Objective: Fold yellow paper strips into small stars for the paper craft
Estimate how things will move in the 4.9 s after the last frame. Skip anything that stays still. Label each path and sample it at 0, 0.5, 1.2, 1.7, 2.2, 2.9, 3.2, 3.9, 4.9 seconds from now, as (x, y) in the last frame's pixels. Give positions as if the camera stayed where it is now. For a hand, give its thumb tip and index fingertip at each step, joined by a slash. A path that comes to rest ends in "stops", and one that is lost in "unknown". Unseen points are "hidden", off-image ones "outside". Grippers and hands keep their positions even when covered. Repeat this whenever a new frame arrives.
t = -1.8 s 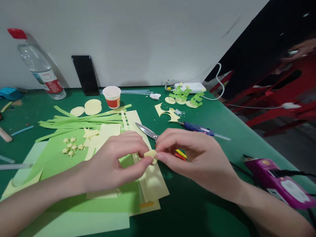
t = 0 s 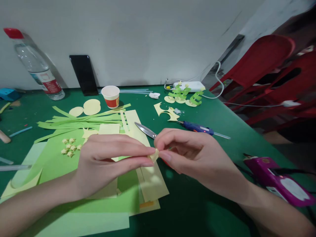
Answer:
folded yellow paper star: (155, 155) (154, 154) (158, 156) (155, 157) (155, 157) (152, 155) (155, 159) hidden (141, 124)
scissors with red and yellow handles: (152, 135) (152, 135) (152, 135) (152, 135) (152, 135) (152, 135) (152, 135) (161, 137) hidden
left hand: (153, 163)/(159, 163) (150, 157)/(157, 157) (154, 155)/(160, 157) (153, 158)/(151, 161) (156, 154)/(144, 161) (153, 152)/(143, 161) (155, 157)/(146, 171) (146, 146)/(137, 158) (137, 126)/(137, 144)
right hand: (159, 155)/(159, 162) (156, 154)/(156, 156) (163, 154)/(156, 154) (157, 157)/(150, 155) (152, 161)/(146, 153) (157, 152)/(159, 162) (159, 156)/(163, 163) (165, 144)/(161, 138) unknown

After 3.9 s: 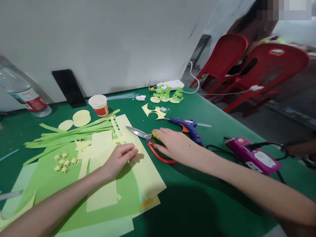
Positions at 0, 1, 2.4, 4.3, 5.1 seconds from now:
folded yellow paper star: hidden (125, 130) (123, 139) (130, 140) (148, 149)
scissors with red and yellow handles: (150, 138) hidden (159, 143) (159, 136) (159, 136)
left hand: (138, 148)/(132, 161) (121, 132)/(125, 148) (124, 140)/(120, 161) (129, 141)/(129, 160) (147, 148)/(148, 152)

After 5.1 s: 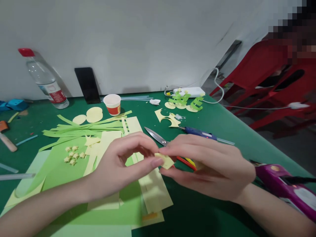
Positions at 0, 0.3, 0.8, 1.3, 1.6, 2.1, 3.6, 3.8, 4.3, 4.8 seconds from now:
folded yellow paper star: (165, 161) (165, 163) (166, 160) (165, 161) (163, 161) (161, 160) (161, 159) (162, 154) (156, 158) (162, 158)
left hand: (163, 160)/(164, 164) (162, 161)/(162, 164) (163, 165)/(164, 159) (166, 168)/(162, 162) (165, 162)/(155, 169) (157, 159)/(147, 176) (155, 159)/(155, 169) (155, 156)/(159, 163) (157, 154)/(155, 165) (160, 156)/(156, 169)
right hand: (163, 167)/(161, 161) (160, 165)/(159, 161) (164, 163)/(161, 156) (162, 165)/(159, 157) (161, 163)/(158, 159) (158, 162)/(160, 159) (158, 160)/(155, 157) (159, 152)/(159, 153) (154, 159)/(153, 155) (159, 165)/(162, 157)

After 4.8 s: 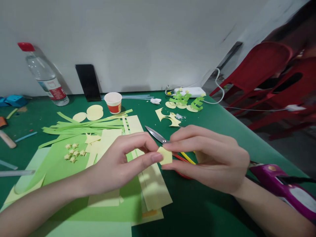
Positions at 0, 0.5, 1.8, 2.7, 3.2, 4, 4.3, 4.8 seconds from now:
left hand: (164, 154)/(159, 167) (163, 155)/(156, 169) (165, 161)/(156, 158) (150, 154)/(152, 158) (162, 161)/(165, 161) (164, 165)/(158, 171) (156, 152)/(158, 160) (161, 155)/(159, 164)
right hand: (162, 162)/(166, 155) (165, 163)/(162, 155) (169, 161)/(163, 152) (163, 159)/(157, 154) (167, 166)/(162, 151) (167, 161)/(161, 162) (161, 153)/(159, 148) (167, 163)/(163, 146)

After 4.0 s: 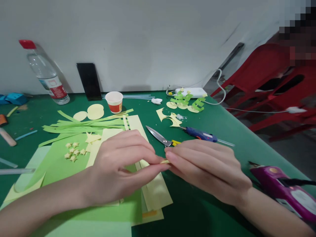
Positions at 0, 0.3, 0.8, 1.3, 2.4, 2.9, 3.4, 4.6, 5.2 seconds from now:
folded yellow paper star: (165, 162) (168, 154) (172, 153) (162, 147) (171, 165) (171, 164) (164, 158) (170, 154) (169, 155)
left hand: (167, 165)/(161, 171) (159, 152)/(161, 161) (164, 155)/(162, 164) (166, 154)/(162, 162) (169, 168)/(159, 183) (166, 159)/(157, 171) (162, 155)/(153, 172) (169, 161)/(158, 155) (161, 154)/(157, 153)
right hand: (170, 161)/(164, 162) (164, 154)/(162, 149) (170, 163)/(166, 146) (171, 147)/(166, 149) (175, 172)/(168, 161) (174, 169)/(169, 159) (163, 160)/(163, 155) (169, 158)/(166, 152) (170, 156)/(164, 152)

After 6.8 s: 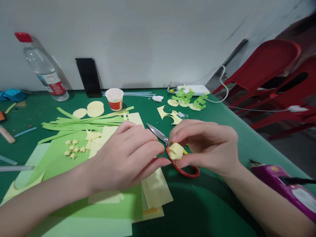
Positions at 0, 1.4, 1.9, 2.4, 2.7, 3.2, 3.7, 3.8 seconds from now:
folded yellow paper star: (176, 151) (173, 163) (174, 162) (176, 164) (174, 163) (166, 163) (169, 157) (173, 154)
left hand: (168, 160)/(160, 157) (163, 162)/(156, 167) (159, 158)/(157, 159) (164, 159)/(159, 161) (162, 159)/(156, 164) (153, 160)/(154, 169) (159, 153)/(152, 157) (159, 152)/(153, 154)
right hand: (173, 169)/(172, 149) (166, 171)/(172, 165) (174, 172)/(171, 163) (170, 176)/(175, 168) (167, 176)/(172, 164) (163, 179)/(166, 163) (173, 168)/(168, 150) (174, 168)/(173, 148)

